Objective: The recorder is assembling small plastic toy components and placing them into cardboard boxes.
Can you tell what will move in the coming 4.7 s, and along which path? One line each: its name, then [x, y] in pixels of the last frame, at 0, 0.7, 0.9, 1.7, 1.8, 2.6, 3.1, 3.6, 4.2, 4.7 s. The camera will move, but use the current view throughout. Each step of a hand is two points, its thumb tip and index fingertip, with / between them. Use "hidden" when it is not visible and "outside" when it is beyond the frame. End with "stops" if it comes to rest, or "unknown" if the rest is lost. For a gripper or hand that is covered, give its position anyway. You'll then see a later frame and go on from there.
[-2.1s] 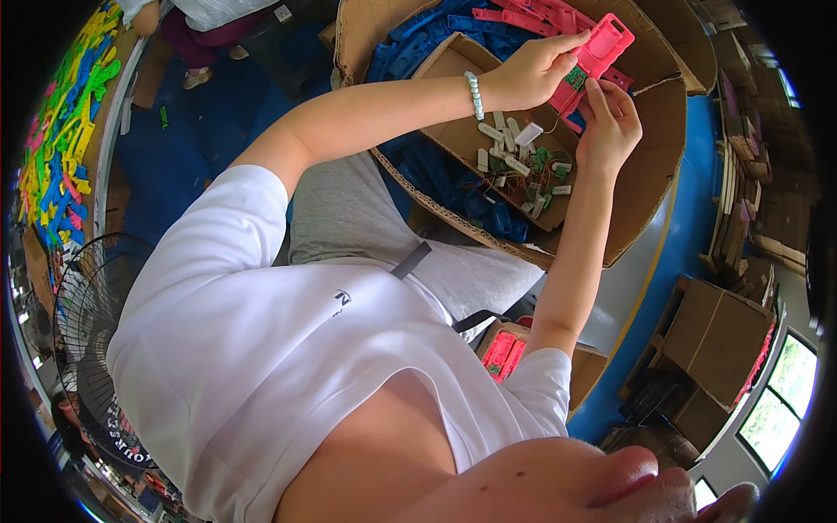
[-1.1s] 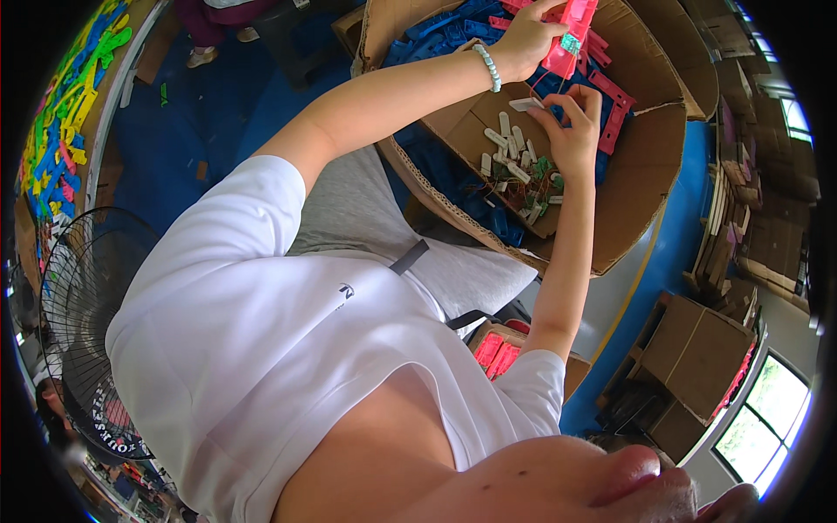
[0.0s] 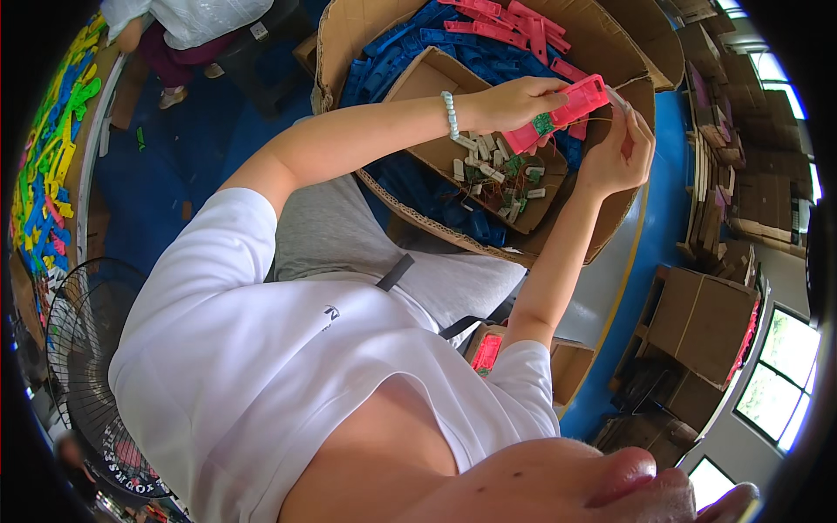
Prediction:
pink plastic toy shell: [561, 111] [555, 112] [556, 108] [559, 85] [573, 101] [553, 377] [526, 373] [521, 365] stops
green circuit board wired to white battery holder: [544, 124] [536, 126] [535, 124] [535, 99] [540, 116] [530, 342] [521, 385] stops
green circuit board wired to white battery holder: hidden hidden hidden hidden hidden hidden hidden hidden [538, 175] [608, 129]
left hand: [566, 100]/[579, 102] [564, 105]/[572, 105] [561, 104]/[563, 96] [556, 75]/[553, 61] [562, 88]/[564, 70] [548, 88]/[560, 81] [563, 102]/[567, 97] [577, 111]/[578, 113] [530, 21]/[542, 9] [560, 135]/[554, 113]
right hand: [622, 109]/[630, 111] [604, 100]/[609, 97] [600, 97]/[606, 93] [577, 90]/[576, 73] [587, 100]/[584, 83] [558, 374]/[562, 368] [537, 371]/[541, 368] [654, 269]/[656, 265] [553, 185]/[553, 176] [640, 128]/[638, 110]

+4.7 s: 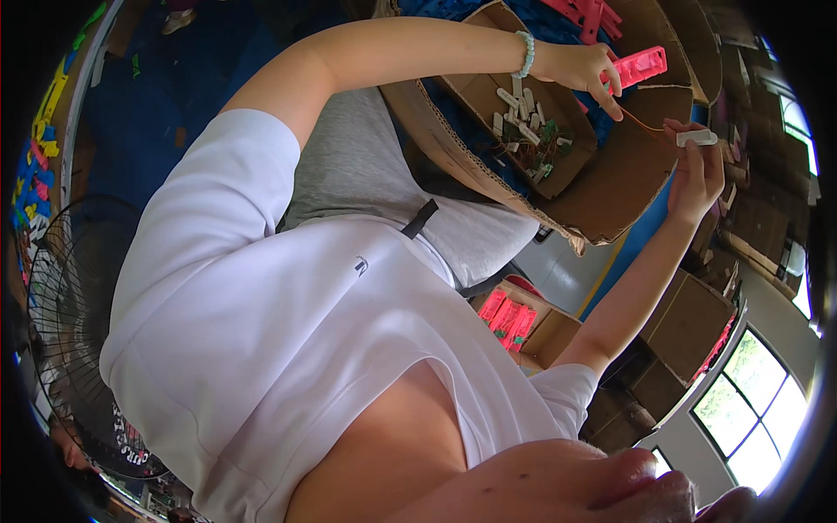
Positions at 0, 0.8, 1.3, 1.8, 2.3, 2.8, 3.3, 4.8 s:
pink plastic toy shell: [633, 68] [677, 50] [645, 24] [641, 40] [640, 27] [626, 33] [635, 50] [608, 10]
green circuit board wired to white battery holder: [660, 128] [634, 58] [622, 57] [613, 65] [618, 60] [615, 62] [609, 62] [601, 21]
left hand: [616, 119]/[610, 95] [639, 68]/[674, 56] [611, 57]/[626, 48] [602, 68]/[615, 61] [615, 63]/[622, 54] [595, 41]/[614, 12] [616, 51]/[633, 27] [602, 10]/outside
right hand: [689, 139]/[691, 123] [651, 77]/[659, 67] [630, 65]/[633, 61] [621, 71]/[621, 65] [629, 70]/[625, 66] [633, 72]/[629, 63] [625, 68]/[620, 63] [559, 78]/[566, 61]

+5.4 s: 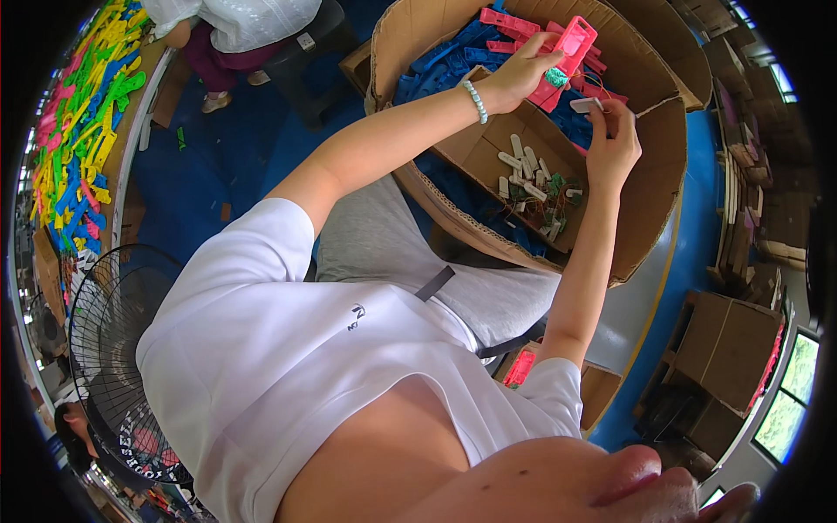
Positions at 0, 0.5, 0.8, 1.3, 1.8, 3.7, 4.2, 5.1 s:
pink plastic toy shell: [564, 63] [583, 104] [582, 107] [588, 122] [605, 189] [568, 390] stops
green circuit board wired to white battery holder: [556, 78] [566, 114] [562, 118] [569, 131] [576, 198] [565, 403] stops
left hand: [560, 50]/[566, 42] [584, 91]/[596, 93] [585, 98]/[597, 101] [595, 113]/[610, 120] [600, 182]/[629, 179] [504, 50]/[505, 40] unknown
right hand: [593, 109]/[600, 97] [634, 106]/[642, 105] [634, 99]/[637, 94] [639, 111]/[641, 94] [640, 150]/[646, 135] [598, 398]/[606, 396] [600, 183]/[595, 173] [609, 129]/[608, 119]

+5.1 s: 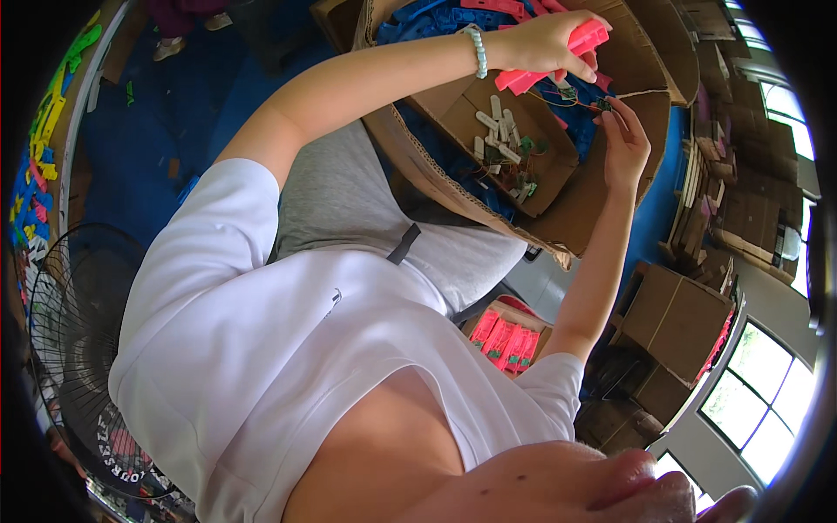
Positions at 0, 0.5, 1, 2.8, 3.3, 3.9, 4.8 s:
pink plastic toy shell: [556, 55] [575, 48] [586, 41] [608, 78] [598, 48] [585, 79] [616, 55]
green circuit board wired to white battery holder: [599, 105] [600, 86] [618, 78] [600, 90] [626, 70] [581, 85] [602, 75]
green circuit board wired to white battery holder: hidden [564, 109] [558, 103] [547, 119] [565, 88] [570, 100] [583, 154]
left hand: [596, 74]/[603, 40] [591, 79]/[618, 45] [609, 64]/[619, 26] [593, 69]/[610, 67] [597, 31]/[612, 24] [566, 75]/[581, 80] [601, 58]/[616, 57]
right hand: [604, 110]/[604, 101] [602, 88]/[604, 76] [611, 80]/[612, 76] [602, 90]/[613, 91] [567, 97]/[578, 76] [595, 104]/[590, 95] [599, 133]/[608, 128]

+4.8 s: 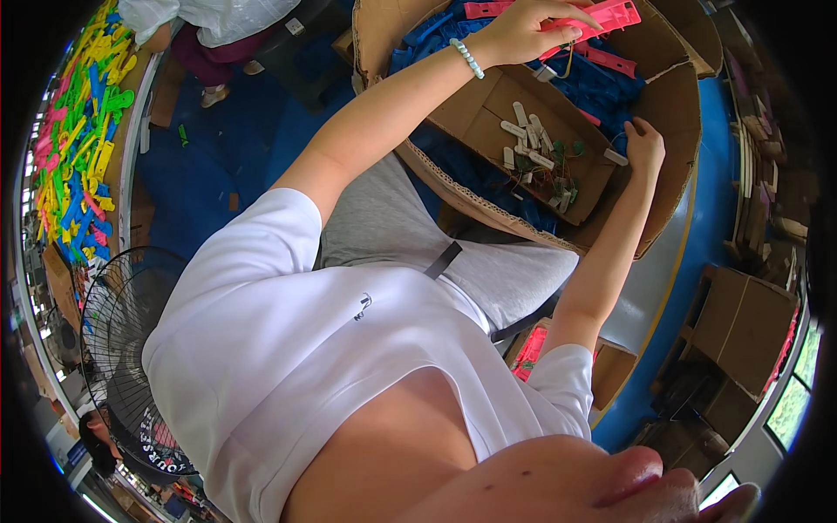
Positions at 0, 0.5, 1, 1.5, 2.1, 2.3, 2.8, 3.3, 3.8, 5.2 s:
pink plastic toy shell: [590, 22] [572, 12] [591, 85] [600, 94] [600, 147] [674, 267] [591, 378] [601, 367] [601, 367] hidden
green circuit board wired to white battery holder: [566, 43] [559, 34] [572, 95] [577, 101] [602, 149] [610, 224] [603, 332] [594, 382] [594, 382] hidden
left hand: [583, 32]/[598, 26] [574, 18]/outside [596, 79]/[607, 83] [600, 71]/[613, 91] [619, 118]/[619, 98] [641, 190]/[676, 157] [591, 91]/[595, 89] [590, 134]/[586, 129] [645, 67]/[646, 66] [600, 20]/outside
right hand: [627, 123]/[636, 116] [558, 85]/[558, 75] [640, 78]/[642, 76] [633, 82]/[635, 70] [648, 121]/[660, 111] [680, 261]/[686, 260] [594, 372]/[596, 368] [634, 364]/[641, 362] [626, 146]/[625, 159] [604, 49]/[602, 43]

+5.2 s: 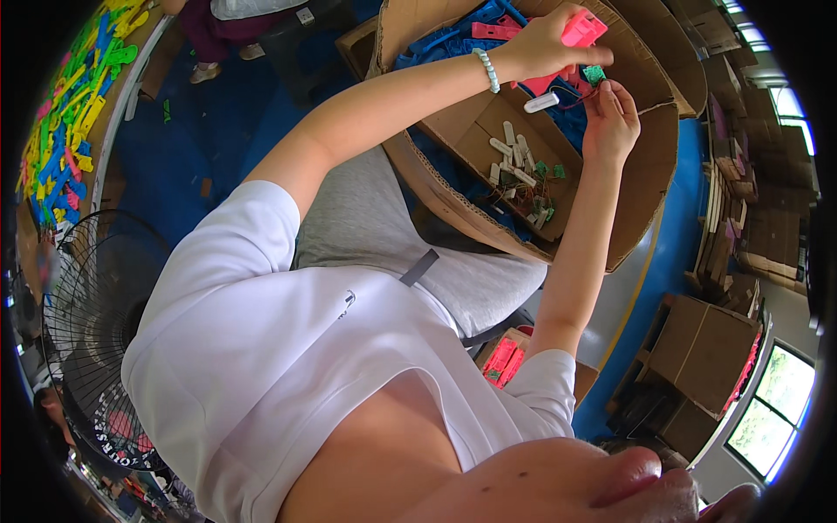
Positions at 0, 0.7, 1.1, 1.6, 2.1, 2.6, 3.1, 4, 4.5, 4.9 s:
pink plastic toy shell: [570, 42] [593, 69] [599, 74] [602, 78] [597, 80] [604, 80] [605, 84] [600, 85] stops
green circuit board wired to white battery holder: [592, 75] [578, 81] [584, 85] [587, 87] [584, 89] [584, 95] stops
left hand: [612, 60]/[596, 12] [585, 61]/[597, 49] [589, 75]/[603, 60] [592, 76]/[608, 61] [588, 78]/[607, 71] [587, 86]/[606, 78] [585, 86]/[607, 82] [582, 88]/[606, 76] stops
right hand: [606, 85]/[605, 80] [591, 88]/[593, 87] [596, 93]/[599, 93] [602, 94]/[606, 91] [598, 98]/[605, 96] [591, 93]/[603, 88] [590, 94]/[601, 89] [595, 95]/[605, 89] [603, 100]/[604, 93] [603, 98]/[607, 90]

